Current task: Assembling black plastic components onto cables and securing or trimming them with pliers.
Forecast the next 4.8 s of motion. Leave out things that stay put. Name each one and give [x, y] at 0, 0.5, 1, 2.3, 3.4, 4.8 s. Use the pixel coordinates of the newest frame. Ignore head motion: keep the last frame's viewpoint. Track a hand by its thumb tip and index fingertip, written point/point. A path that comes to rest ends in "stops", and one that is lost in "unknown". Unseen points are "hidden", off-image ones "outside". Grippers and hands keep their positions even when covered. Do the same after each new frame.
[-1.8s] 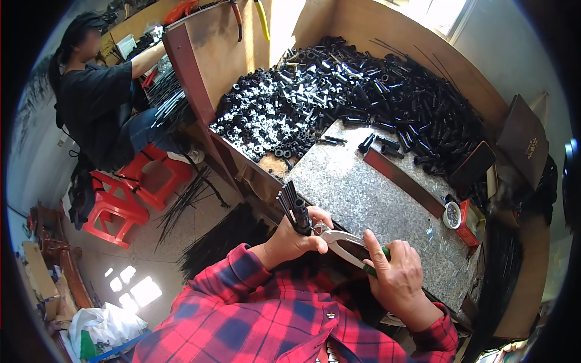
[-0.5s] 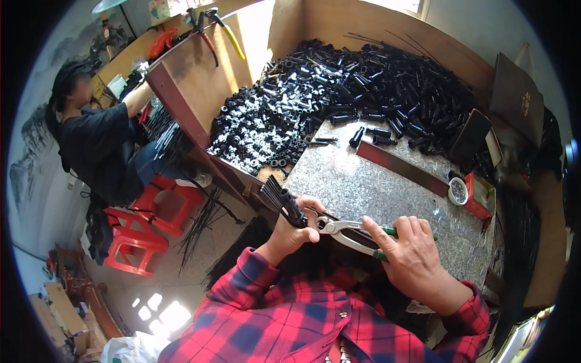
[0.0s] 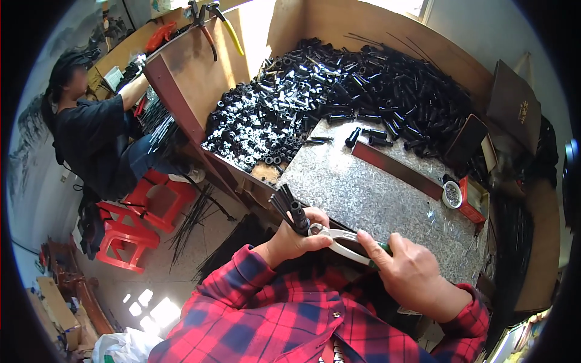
green-handled pliers: [347, 244] [340, 246] [344, 247] [396, 213] [404, 221] [404, 221]
bundle of thin black ribs with plastic sleeve: [294, 215] [283, 211] [288, 214] [295, 192] [360, 256] [397, 232]
left hand: [331, 242]/[325, 228] [319, 246]/[316, 219] [322, 256]/[322, 220] [328, 210]/[318, 217] [304, 210]/[342, 227] outside
right hand: [383, 262]/[363, 233] [365, 270]/[355, 234] [377, 272]/[360, 237] [404, 232]/[411, 207] [421, 302]/[408, 269] [342, 264]/[348, 261]

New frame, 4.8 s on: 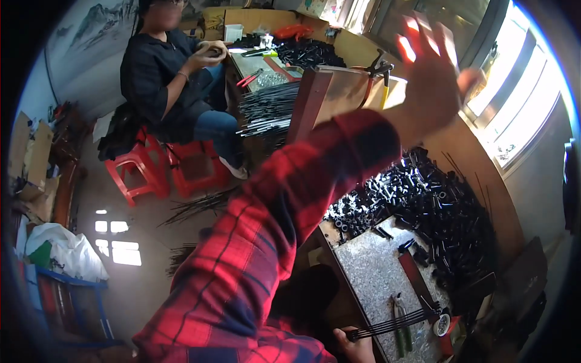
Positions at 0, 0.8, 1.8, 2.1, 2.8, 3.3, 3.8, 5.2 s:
bundle of thin black ribs with plastic sleeve: [386, 326] [364, 314] [392, 346] [398, 347] [400, 342] [400, 338] [399, 335] [404, 337]
left hand: [480, 159]/[493, 108] [403, 330]/[425, 293] [426, 342]/[423, 333] [431, 345]/[429, 337] [433, 336]/[429, 329] [436, 333]/[431, 326] [394, 270]/[399, 257] [301, 174]/[304, 164]
right hand: [330, 331]/[334, 330] [328, 331]/[333, 336] [410, 339]/[404, 336] [409, 339]/[406, 334] [411, 335]/[411, 329] [414, 336]/[413, 323] [414, 328]/[427, 325] [412, 332]/[427, 330]

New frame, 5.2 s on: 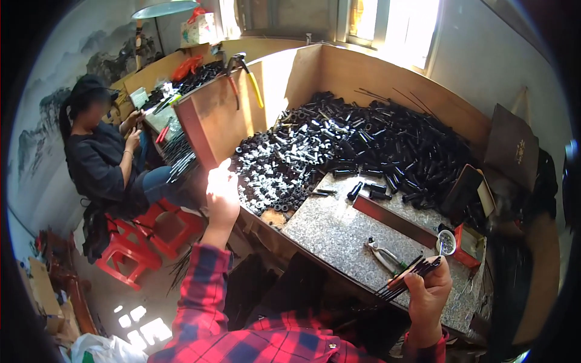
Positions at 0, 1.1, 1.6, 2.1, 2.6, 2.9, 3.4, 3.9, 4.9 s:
bundle of thin black ribs with plastic sleeve: [399, 283] [386, 275] [385, 277] [382, 275] [382, 275] [379, 275] [385, 283] [399, 265] [361, 275]
short black plastic collar: hidden [390, 237] [393, 248] [389, 247] [393, 249] [395, 251] [398, 256] [401, 261] [363, 271]
left hand: [238, 176]/[236, 166] [381, 244]/[396, 226] [387, 259]/[403, 241] [382, 250]/[396, 240] [386, 247]/[398, 238] [387, 253]/[403, 244] [387, 285]/[407, 278] [399, 282]/[409, 252] [375, 281]/[371, 261]
right hand: [406, 275]/[423, 266] [384, 267]/[396, 253] [380, 271]/[391, 258] [380, 264]/[380, 259] [382, 262]/[380, 257] [385, 264]/[372, 248] [387, 283]/[383, 244] [383, 273]/[395, 261] [366, 275]/[363, 266]

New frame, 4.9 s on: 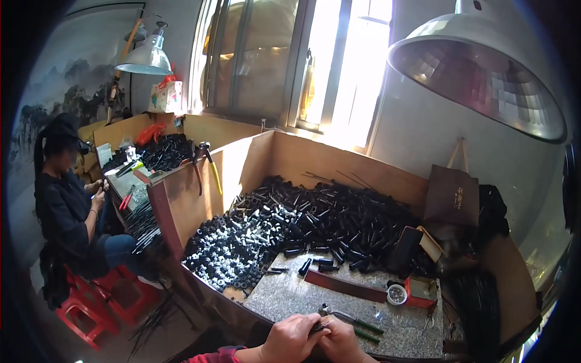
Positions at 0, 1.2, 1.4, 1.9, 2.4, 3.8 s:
green-handled pliers: [350, 322] [347, 315] [341, 313] [374, 315] [347, 318] [327, 361]
bundle of thin black ribs with plastic sleeve: [318, 330] [297, 331] [296, 331] [291, 324] [292, 333] [295, 342]
short black plastic collar: [319, 327] [299, 325] [298, 327] [291, 321] [290, 329] [294, 339]
left hand: [330, 332]/[323, 317] [314, 331]/[309, 328] [312, 329]/[305, 327] [308, 328]/[297, 316] [313, 342]/[299, 310] outside/[307, 342]
right hand: [322, 331]/[318, 323] [358, 333]/[369, 327] [349, 332]/[360, 324] [370, 334]/[381, 329] [358, 320]/[365, 312] outside

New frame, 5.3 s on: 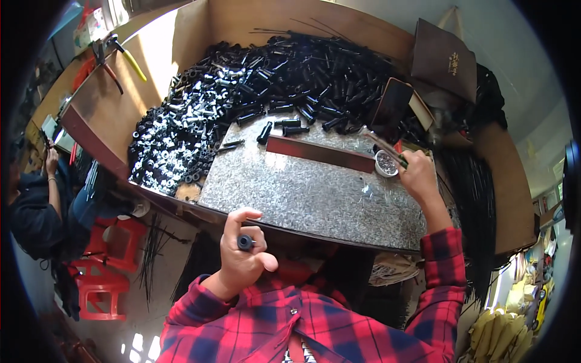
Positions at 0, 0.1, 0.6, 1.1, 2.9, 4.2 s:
green-handled pliers: [387, 150] [381, 152] [368, 153] [363, 176] [281, 219] [295, 238]
bundle of thin black ribs with plastic sleeve: [246, 247] [242, 244] [240, 244] [276, 242] [228, 234] [241, 235]
short black plastic collar: [245, 242] [240, 241] [239, 240] [275, 237] [225, 230] [239, 231]
left hand: [276, 266]/[256, 214] [272, 259]/[251, 212] [271, 260]/[248, 213] [314, 260]/[280, 208] [266, 253]/[234, 201] [284, 245]/[249, 210]
right hand: [399, 163]/[404, 160] [394, 165]/[399, 161] [385, 164]/[386, 159] [327, 199]/[320, 202] [291, 249]/[287, 217] [328, 242]/[309, 214]

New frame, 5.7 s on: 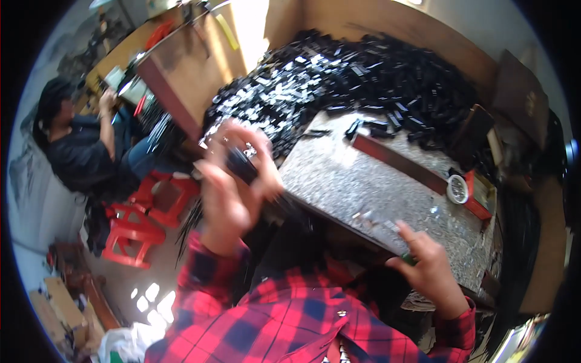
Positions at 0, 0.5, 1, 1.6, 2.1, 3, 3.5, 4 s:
green-handled pliers: [390, 238] [408, 206] [414, 211] stops
bundle of thin black ribs with plastic sleeve: [252, 181] [159, 208] [226, 239] [224, 237] hidden hidden hidden hidden
short black plastic collar: [238, 162] [129, 162] hidden hidden hidden hidden hidden hidden
left hand: [221, 162]/[258, 137] [115, 171]/[140, 135] [234, 208]/[240, 207] [256, 214]/[251, 204] [248, 205]/[244, 199] [362, 200]/[372, 175] [389, 207]/[401, 193] [367, 212]/[377, 180]
right hand: [393, 264]/[401, 223] [413, 227]/[420, 199] [400, 229]/[403, 199] [389, 229]/[390, 199] [390, 240]/[397, 209] [503, 268]/[507, 268] [509, 266]/[510, 266] [501, 269]/[512, 264]

